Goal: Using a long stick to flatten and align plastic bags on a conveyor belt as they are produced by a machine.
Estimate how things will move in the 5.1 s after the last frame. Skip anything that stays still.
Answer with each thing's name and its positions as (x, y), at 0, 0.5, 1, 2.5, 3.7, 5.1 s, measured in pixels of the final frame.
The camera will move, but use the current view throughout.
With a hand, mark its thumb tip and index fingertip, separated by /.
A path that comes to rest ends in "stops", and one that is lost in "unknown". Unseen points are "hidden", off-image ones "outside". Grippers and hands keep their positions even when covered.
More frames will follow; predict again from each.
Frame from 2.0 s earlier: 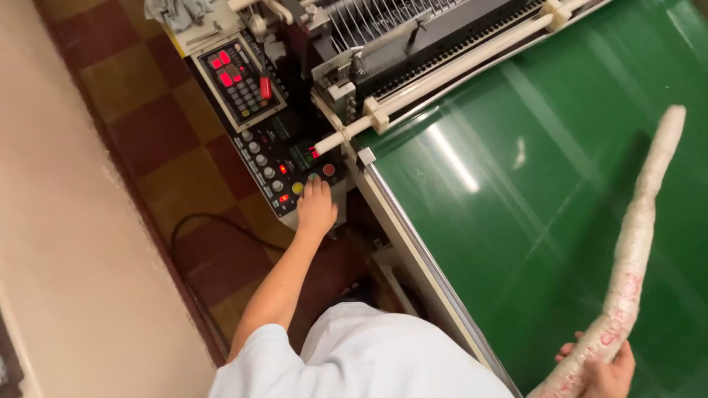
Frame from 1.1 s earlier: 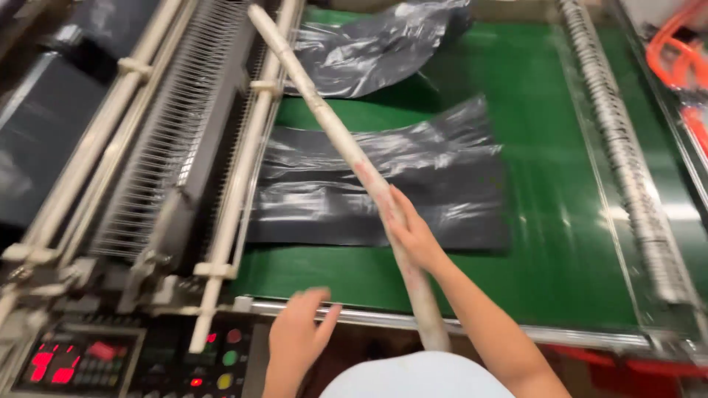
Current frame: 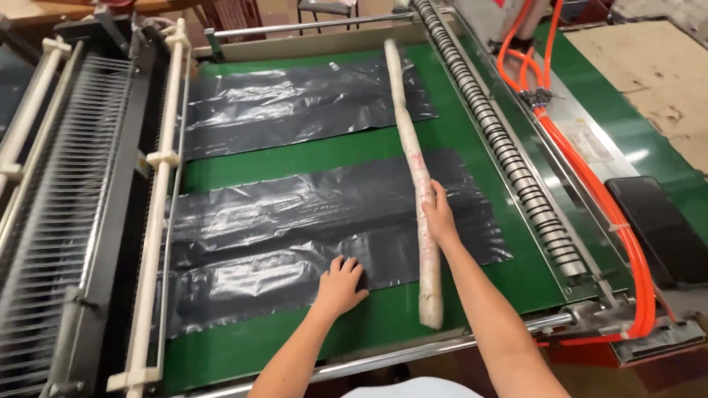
long white wrapped stick: (418, 177) (366, 166) (261, 196) (353, 176) (367, 210) (379, 191)
left hand: (365, 294)/(359, 270) (341, 249)/(333, 232) (249, 228)/(240, 221) (287, 234)/(271, 224) (334, 263)/(320, 242) (361, 280)/(347, 254)
right hand: (424, 205)/(432, 181) (385, 216)/(387, 179) (300, 255)/(293, 221) (367, 216)/(368, 182) (384, 241)/(376, 212) (395, 222)/(390, 197)

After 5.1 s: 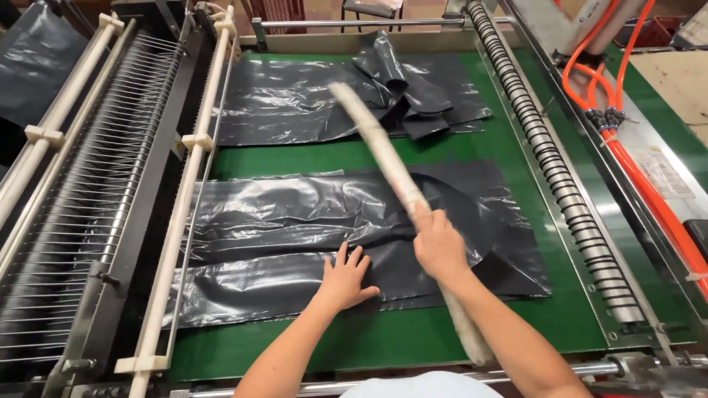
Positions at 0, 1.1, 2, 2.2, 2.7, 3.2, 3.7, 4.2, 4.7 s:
long white wrapped stick: (409, 199) (287, 184) (473, 170) (477, 169) (262, 191) (459, 185) (451, 154) (250, 198) (436, 186)
left hand: (379, 291)/(367, 260) (297, 227)/(283, 213) (358, 276)/(345, 239) (356, 260)/(345, 233) (259, 224)/(243, 214) (357, 263)/(345, 236) (340, 243)/(326, 216) (254, 236)/(232, 207) (339, 251)/(323, 227)
right hand: (422, 234)/(421, 207) (341, 260)/(331, 225) (481, 195)/(486, 177) (485, 200)/(490, 179) (313, 253)/(300, 213) (453, 206)/(464, 180) (449, 192)/(459, 161) (299, 271)/(282, 231) (432, 212)/(442, 184)

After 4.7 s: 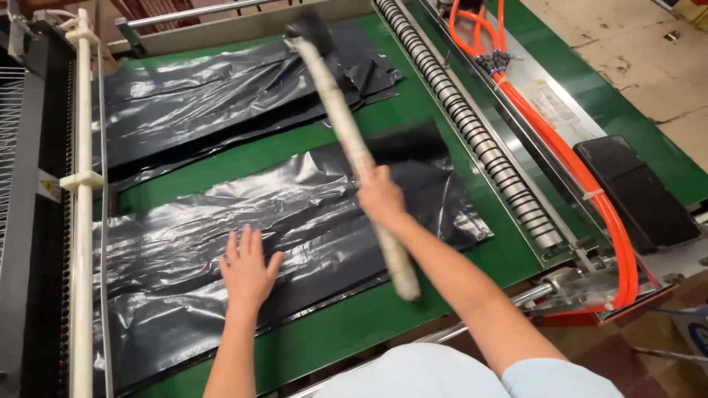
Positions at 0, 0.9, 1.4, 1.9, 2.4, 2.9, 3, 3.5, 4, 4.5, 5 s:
long white wrapped stick: (361, 164) (202, 216) (194, 217) (377, 160) (344, 163) (169, 241) (194, 230) (376, 162) (322, 163) (157, 233) (359, 161)
left hand: (280, 255)/(258, 234) (214, 260)/(185, 232) (208, 256)/(171, 234) (301, 262)/(283, 240) (265, 243)/(240, 225) (184, 268)/(152, 246) (203, 258)/(176, 239) (299, 268)/(278, 241) (271, 251)/(248, 229) (181, 270)/(144, 244) (275, 252)/(251, 236)
right hand: (363, 190)/(366, 160) (269, 269)/(254, 233) (247, 264)/(230, 231) (380, 184)/(382, 158) (351, 181)/(351, 151) (226, 288)/(200, 256) (237, 273)/(214, 242) (381, 186)/(381, 161) (335, 194)/(334, 163) (230, 290)/(203, 256) (366, 191)/(365, 166)

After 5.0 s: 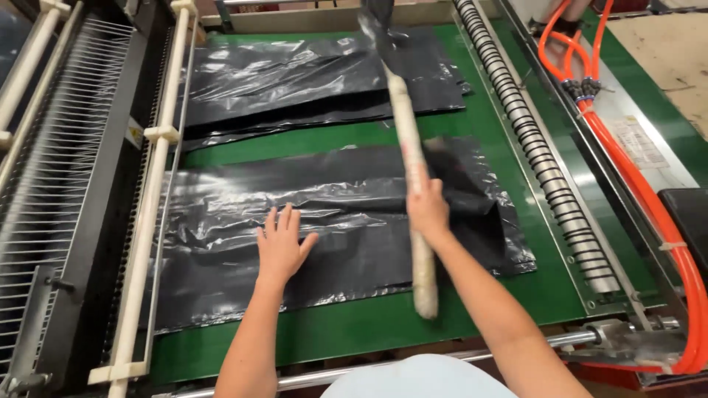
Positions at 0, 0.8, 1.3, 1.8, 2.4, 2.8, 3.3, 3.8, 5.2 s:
long white wrapped stick: (414, 164) (333, 166) (239, 195) (356, 173) (382, 172) (387, 174) (289, 188) (294, 187) (420, 164)
left hand: (317, 234)/(297, 214) (287, 219)/(272, 207) (254, 223)/(241, 214) (289, 220)/(277, 216) (280, 219)/(277, 222) (276, 218)/(265, 247) (258, 219)/(246, 211) (281, 220)/(265, 207) (304, 234)/(299, 217)
right hand: (415, 194)/(419, 170) (352, 212)/(350, 181) (293, 267)/(278, 232) (373, 228)/(372, 193) (392, 223)/(396, 188) (394, 220)/(399, 188) (317, 241)/(310, 208) (321, 228)/(314, 202) (416, 213)/(430, 181)

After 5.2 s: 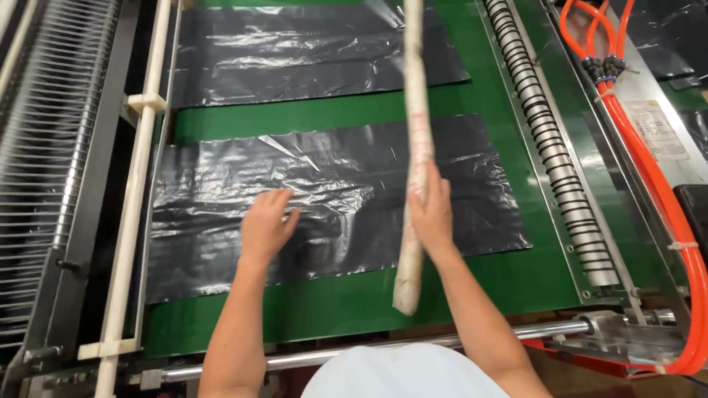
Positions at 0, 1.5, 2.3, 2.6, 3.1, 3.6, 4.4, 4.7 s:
long white wrapped stick: (420, 144) (431, 148) (251, 174) (369, 151) (437, 146) (347, 152) (440, 150) (442, 152)
left hand: (297, 212)/(292, 195) (315, 226)/(302, 203) (234, 187)/(207, 176) (286, 210)/(267, 186) (311, 224)/(296, 202) (267, 195)/(248, 177) (311, 227)/(301, 200) (327, 232)/(316, 207)
right hand: (413, 195)/(430, 161) (432, 188)/(443, 165) (334, 254)/(323, 223) (387, 203)/(393, 188) (432, 191)/(445, 165) (370, 221)/(371, 192) (433, 190)/(444, 168) (436, 191)/(447, 167)

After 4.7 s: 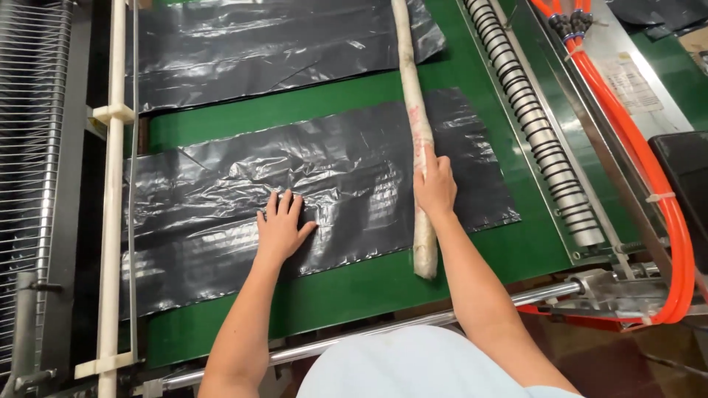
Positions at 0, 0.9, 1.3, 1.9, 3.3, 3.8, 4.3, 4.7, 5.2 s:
long white wrapped stick: (420, 130) (211, 164) (400, 136) (377, 127) (415, 144) (292, 158) (256, 172) (416, 137) (397, 124)
left hand: (314, 224)/(301, 200) (239, 196)/(218, 180) (296, 213)/(279, 190) (282, 204)/(262, 182) (305, 219)/(284, 191) (274, 189)/(248, 172) (239, 195)/(211, 181) (297, 218)/(277, 191) (295, 207)/(274, 184)
right hand: (419, 170)/(428, 145) (318, 247)/(304, 216) (403, 174)/(409, 147) (385, 184)/(391, 150) (418, 170)/(426, 145) (329, 218)/(314, 191) (321, 235)/(309, 207) (413, 170)/(420, 149) (398, 174)/(405, 143)

